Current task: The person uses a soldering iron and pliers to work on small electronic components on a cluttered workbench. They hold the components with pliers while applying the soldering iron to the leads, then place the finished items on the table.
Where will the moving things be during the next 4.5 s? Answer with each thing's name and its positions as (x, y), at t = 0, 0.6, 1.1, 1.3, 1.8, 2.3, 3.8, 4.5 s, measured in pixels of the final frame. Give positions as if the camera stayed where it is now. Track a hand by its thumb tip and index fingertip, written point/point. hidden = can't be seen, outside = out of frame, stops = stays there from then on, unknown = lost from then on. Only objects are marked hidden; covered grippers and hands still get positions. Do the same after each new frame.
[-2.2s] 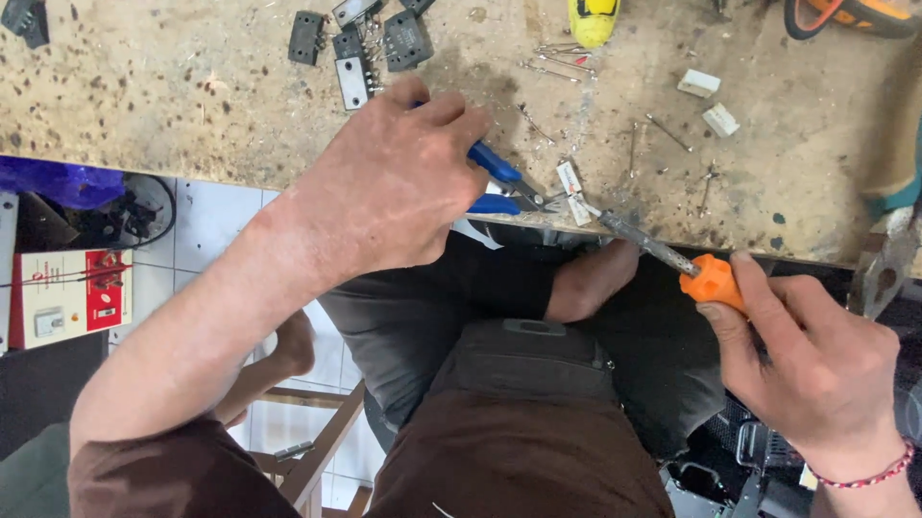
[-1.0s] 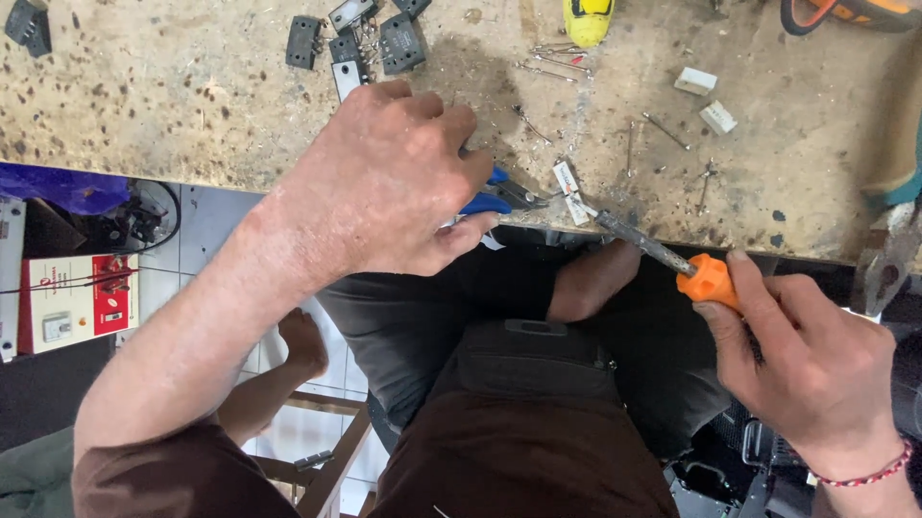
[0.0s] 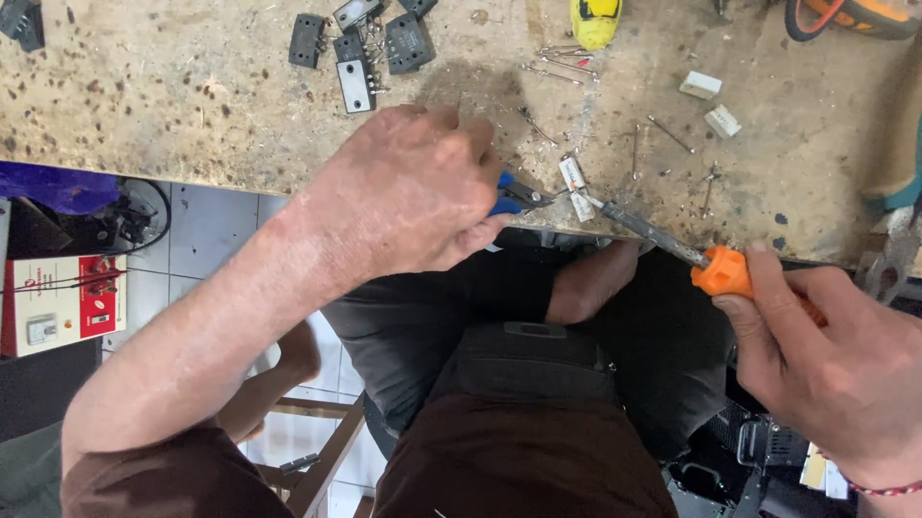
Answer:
orange-handled soldering iron: (717, 269) (720, 259) (716, 264) (720, 260) (729, 237) (717, 262) (715, 261) (729, 247)
right hand: (720, 299)/(749, 243) (723, 288)/(747, 236) (715, 288)/(744, 249) (733, 280)/(747, 240) (746, 256)/(751, 209) (729, 294)/(744, 253) (728, 288)/(737, 247) (732, 266)/(765, 221)

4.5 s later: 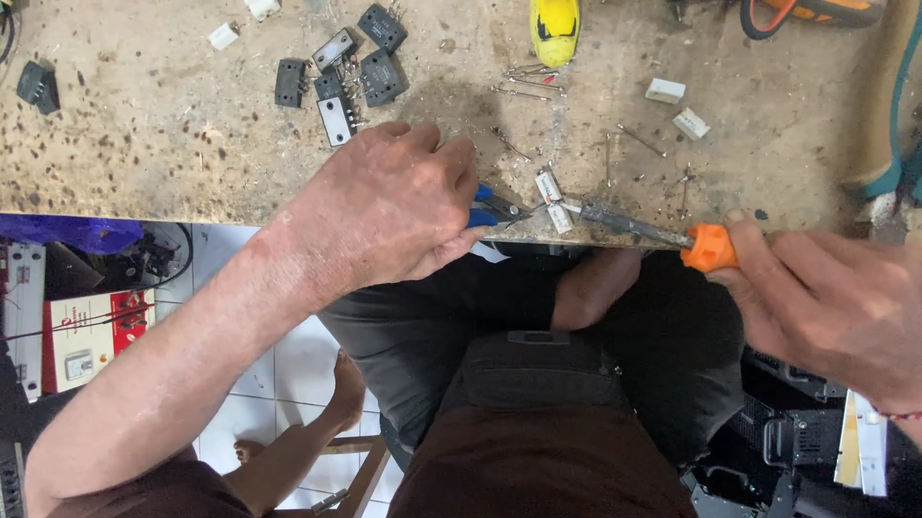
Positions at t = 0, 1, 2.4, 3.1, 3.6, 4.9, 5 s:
orange-handled soldering iron: (706, 248) (701, 271) (734, 222) (734, 208) stops
small blue-handled pliers: (486, 207) (520, 184) (515, 182) stops
white ceramic resistor: (547, 187) (576, 183) stops
left hand: (485, 240)/(432, 192) (499, 188)/(460, 158) (486, 175)/(468, 160) (493, 195)/(456, 154) stops
right hand: (710, 266)/(738, 219) (702, 294)/(727, 248) (749, 246)/(755, 190) (761, 229)/(756, 176) (756, 231)/(758, 172) (765, 228)/(750, 187) (761, 229)/(737, 189)

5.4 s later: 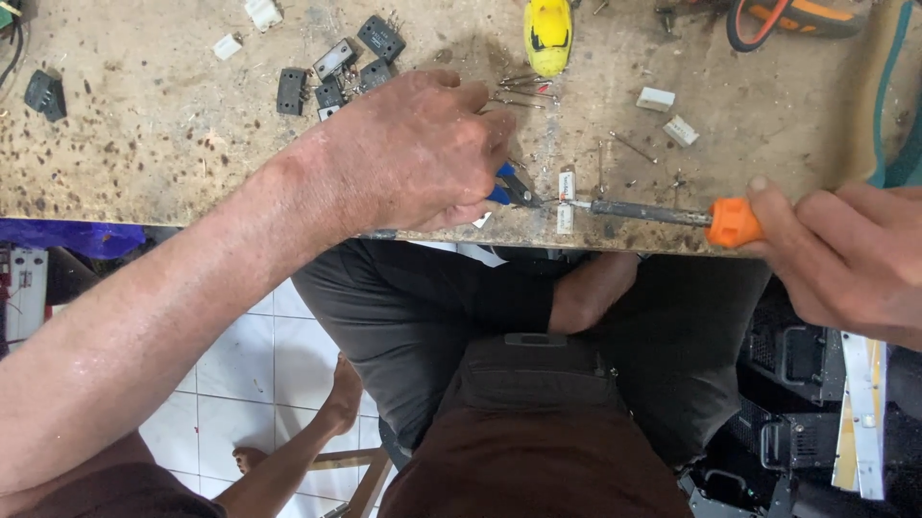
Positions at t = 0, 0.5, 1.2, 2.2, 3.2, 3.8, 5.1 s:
orange-handled soldering iron: (729, 222) (724, 224) (712, 244) (703, 247) (730, 233) (673, 295) (658, 299)
small blue-handled pliers: (506, 186) (504, 185) (486, 197) (482, 215) (481, 229) (523, 246) (523, 244)
white ceramic resistor: (566, 186) (565, 185) (563, 186) (564, 180) (582, 201) (589, 197) (573, 192)
white ceramic resistor: (565, 219) (563, 218) (562, 219) (562, 212) (540, 196) stops
left hand: (487, 208)/(457, 161) (482, 210)/(458, 162) (484, 236)/(459, 167) (496, 242)/(441, 215) (510, 227)/(425, 261) (535, 260)/(487, 280) (530, 256)/(475, 288)
right hand: (739, 238)/(759, 181) (742, 245)/(750, 194) (728, 260)/(750, 211) (714, 276)/(739, 218) (737, 263)/(772, 218) (676, 324)/(706, 280) (663, 329)/(690, 284)

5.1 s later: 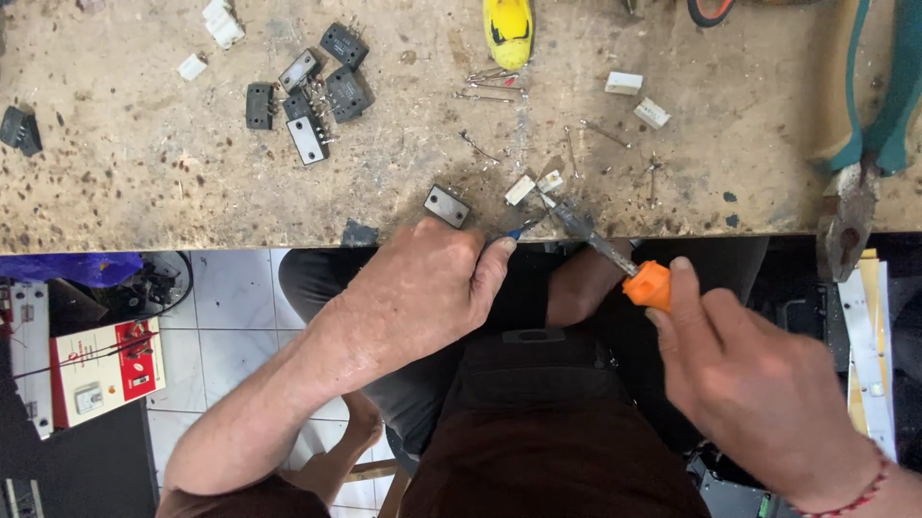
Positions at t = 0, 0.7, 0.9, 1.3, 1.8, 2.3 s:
orange-handled soldering iron: (645, 283) (634, 294) (639, 289) (654, 271) (726, 246) outside
small blue-handled pliers: (504, 239) (500, 238) (500, 239) (500, 238) (399, 235) (420, 235)
white ceramic resistor: (550, 183) (549, 178) (547, 175) (546, 174) (574, 142) (574, 142)
left hand: (511, 250)/(461, 287) (507, 248)/(450, 286) (506, 250)/(451, 283) (502, 238)/(446, 289) (387, 245)/(395, 295) (410, 225)/(420, 288)
right hand: (654, 314)/(676, 266) (639, 324)/(666, 278) (650, 330)/(671, 274) (668, 322)/(676, 252) (734, 274)/(750, 239) outside

